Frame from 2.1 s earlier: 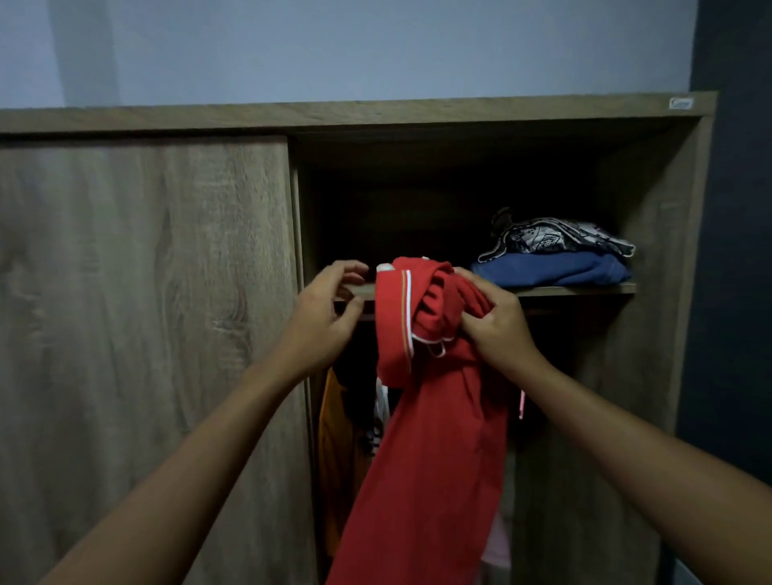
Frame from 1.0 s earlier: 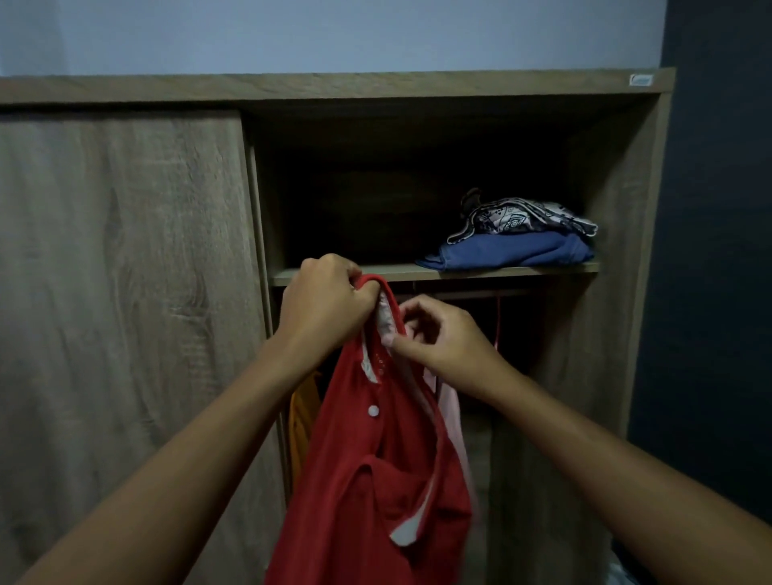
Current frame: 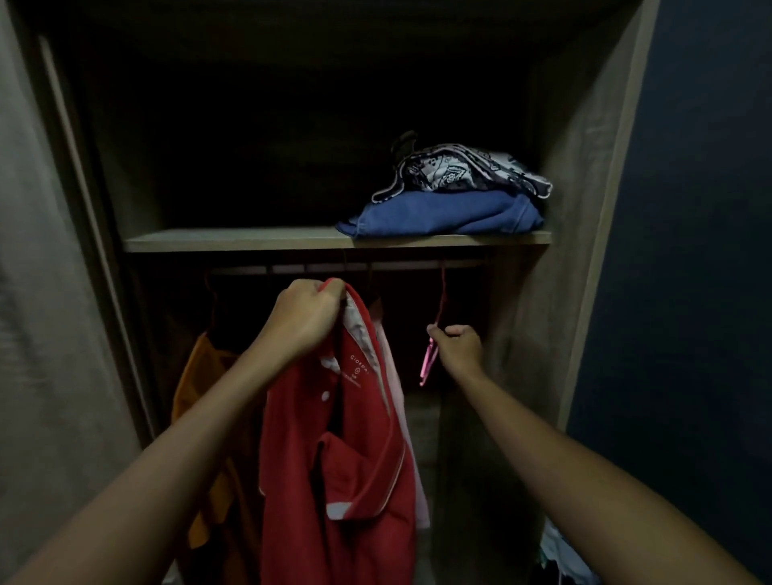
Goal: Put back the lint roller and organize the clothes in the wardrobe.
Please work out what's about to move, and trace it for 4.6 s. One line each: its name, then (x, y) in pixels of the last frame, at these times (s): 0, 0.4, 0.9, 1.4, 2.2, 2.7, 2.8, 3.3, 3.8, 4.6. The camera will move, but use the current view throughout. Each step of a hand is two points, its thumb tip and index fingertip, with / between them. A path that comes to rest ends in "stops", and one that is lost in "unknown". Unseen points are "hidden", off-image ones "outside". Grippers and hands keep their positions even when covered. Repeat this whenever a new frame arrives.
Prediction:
red polo shirt: (338, 452) (369, 439) (367, 452) (335, 539) outside outside outside outside outside outside
pink plastic hanger: (433, 346) (435, 342) (450, 356) (485, 431) hidden (370, 555) outside (350, 579) outside (243, 485)
left hand: (334, 279)/(335, 310) (357, 289)/(357, 317) (356, 297)/(357, 326) (345, 330)/(345, 368) (239, 291)/(284, 282) (146, 337)/(106, 338) (147, 337)/(87, 372) (194, 345)/(194, 407) (216, 377)/(204, 455) (226, 397)/(208, 424)
right hand: (430, 327)/(444, 333) (419, 330)/(427, 337) (427, 348)/(435, 347) (471, 425)/(480, 433) (452, 350)/(457, 378) (438, 495)/(469, 460) (397, 519)/(457, 500) (398, 335)/(445, 361) (389, 351)/(413, 379) (442, 382)/(438, 363)

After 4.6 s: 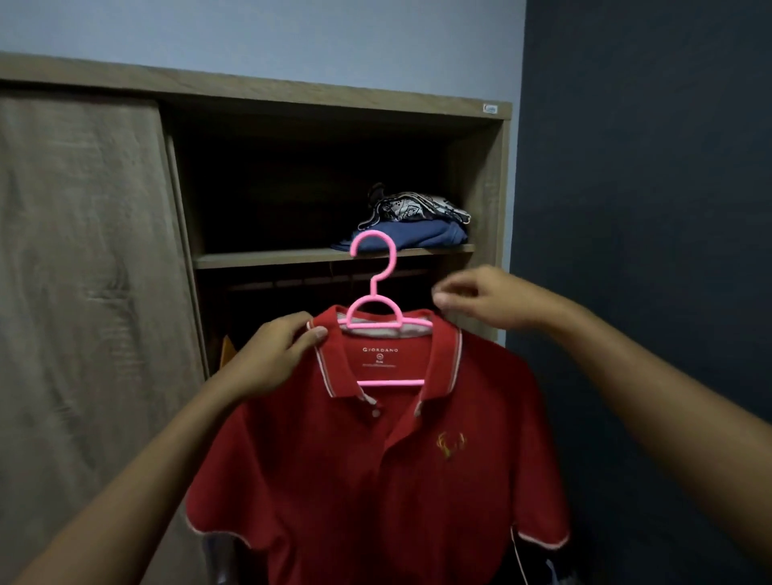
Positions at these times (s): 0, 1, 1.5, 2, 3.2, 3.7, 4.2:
red polo shirt: (386, 470) (511, 448) (453, 416) (426, 396) (400, 390) stops
pink plastic hanger: (376, 326) (450, 345) (423, 310) (415, 289) hidden hidden hidden
wooden sliding wardrobe door: (90, 344) (90, 344) (90, 344) (90, 344) (90, 344) (102, 417) (125, 413)
left hand: (323, 328)/(312, 345) (377, 329)/(372, 334) (390, 321)/(381, 328) (383, 338)/(364, 334) (245, 371)/(230, 350) (184, 414)/(153, 391) (201, 410)/(168, 389)
right hand: (435, 299)/(429, 297) (474, 337)/(485, 345) (439, 314)/(445, 330) (423, 301)/(423, 314) (296, 405)/(298, 406) (216, 543)/(234, 570) (230, 542)/(243, 562)

